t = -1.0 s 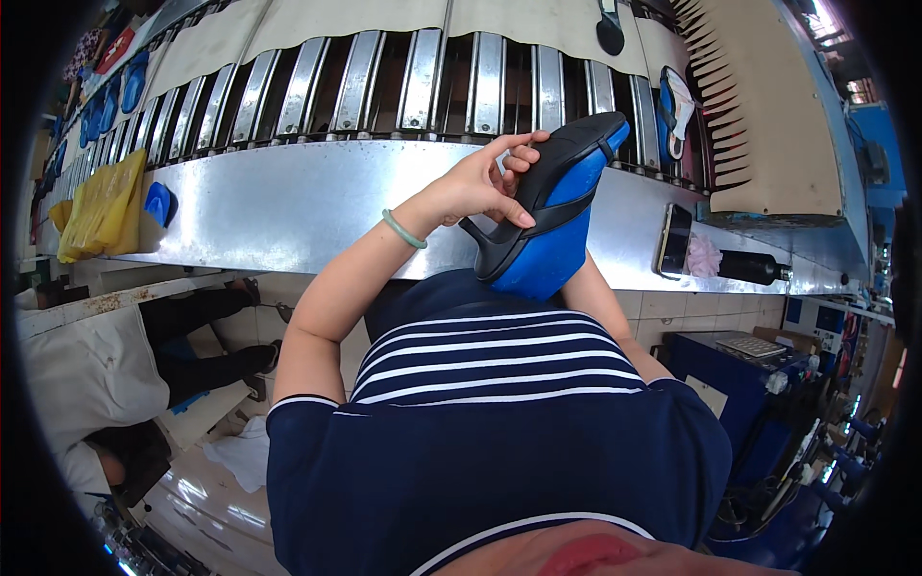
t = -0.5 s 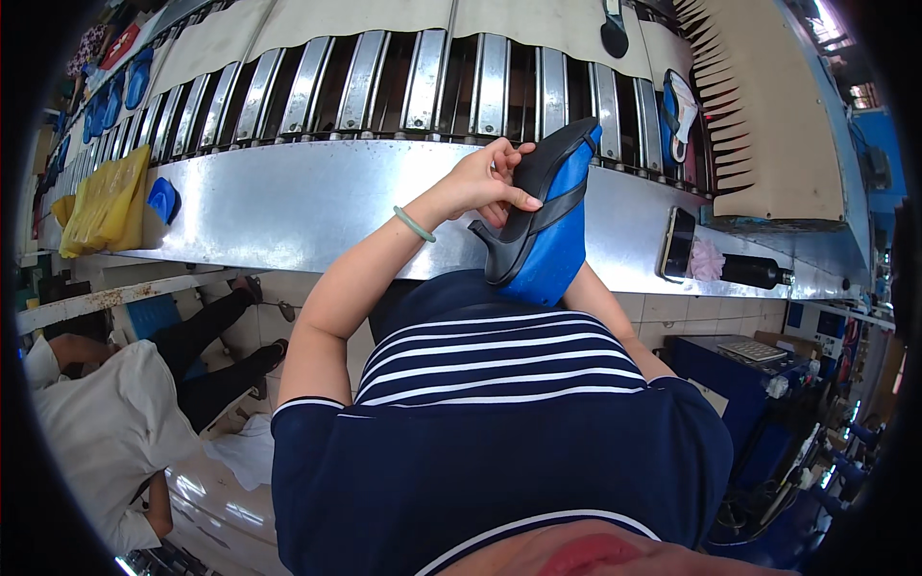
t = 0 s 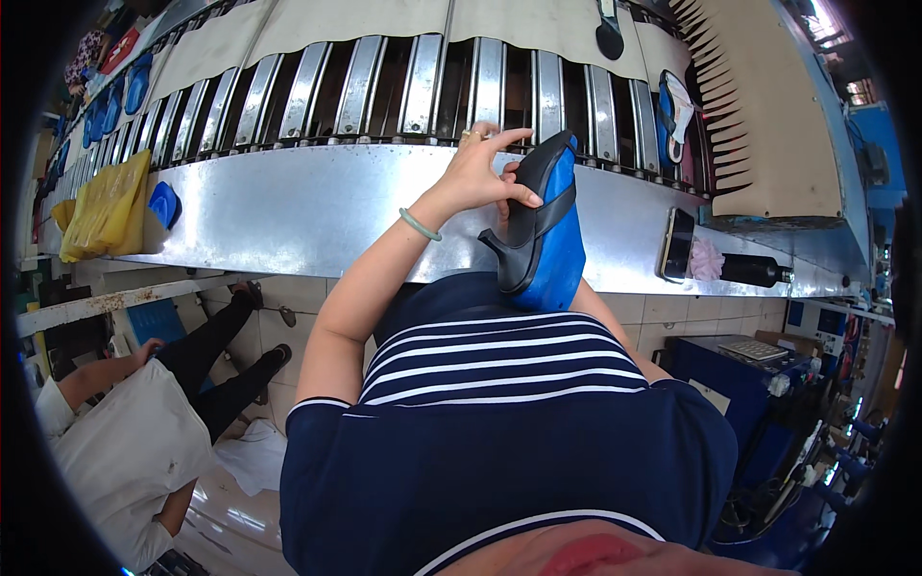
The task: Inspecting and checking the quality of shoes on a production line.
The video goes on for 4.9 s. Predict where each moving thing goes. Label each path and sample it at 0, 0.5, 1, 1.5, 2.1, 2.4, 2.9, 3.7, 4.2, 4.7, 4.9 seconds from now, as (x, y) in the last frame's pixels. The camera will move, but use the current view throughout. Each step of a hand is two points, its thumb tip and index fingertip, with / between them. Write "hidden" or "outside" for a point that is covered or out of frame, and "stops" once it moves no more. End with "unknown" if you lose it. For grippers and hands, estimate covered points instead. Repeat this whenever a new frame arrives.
black heeled sandal on blue last: (542, 226) (546, 227) (541, 228) (467, 195) (467, 189) (461, 191) (489, 132) (472, 159) (467, 160) stops
left hand: (526, 201)/(522, 147) (527, 171)/(531, 142) (510, 135)/(510, 140) (438, 140)/(488, 144) (423, 142)/(487, 135) (425, 140)/(479, 134) (469, 110)/(488, 115) (420, 120)/(478, 95) (420, 126)/(478, 99) (415, 119)/(469, 94) (414, 118)/(465, 94)
right hand: (527, 175)/(501, 177) (533, 172)/(505, 175) (537, 176)/(499, 180) (527, 156)/(511, 128) (512, 176)/(499, 139) (550, 163)/(543, 143) (487, 217)/(532, 146) (502, 206)/(546, 136) (489, 201)/(504, 170) (510, 217)/(576, 131) (517, 220)/(560, 141)

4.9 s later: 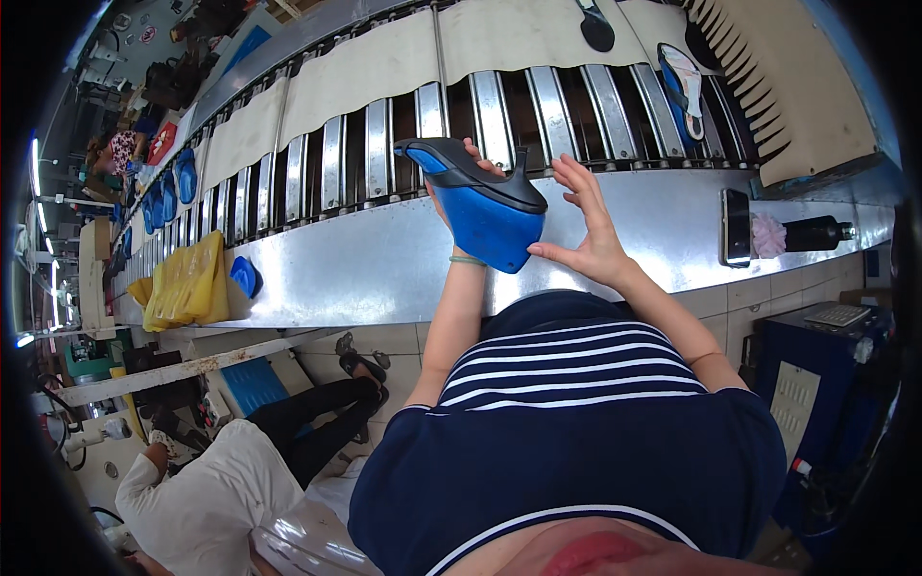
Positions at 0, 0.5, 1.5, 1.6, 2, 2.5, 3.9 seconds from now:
black heeled sandal on blue last: (480, 202) (481, 204) (541, 207) (541, 213) (532, 213) (528, 218) (559, 210)
left hand: (424, 176)/(464, 140) (424, 178)/(468, 136) (506, 222)/(511, 180) (496, 208)/(472, 167) (515, 188)/(488, 148) (509, 200)/(478, 155) (558, 195)/(534, 140)
right hand: (532, 255)/(554, 165) (511, 245)/(516, 185) (535, 192)/(528, 137) (531, 200)/(526, 138) (519, 212)/(517, 140) (532, 176)/(517, 153) (579, 177)/(562, 145)

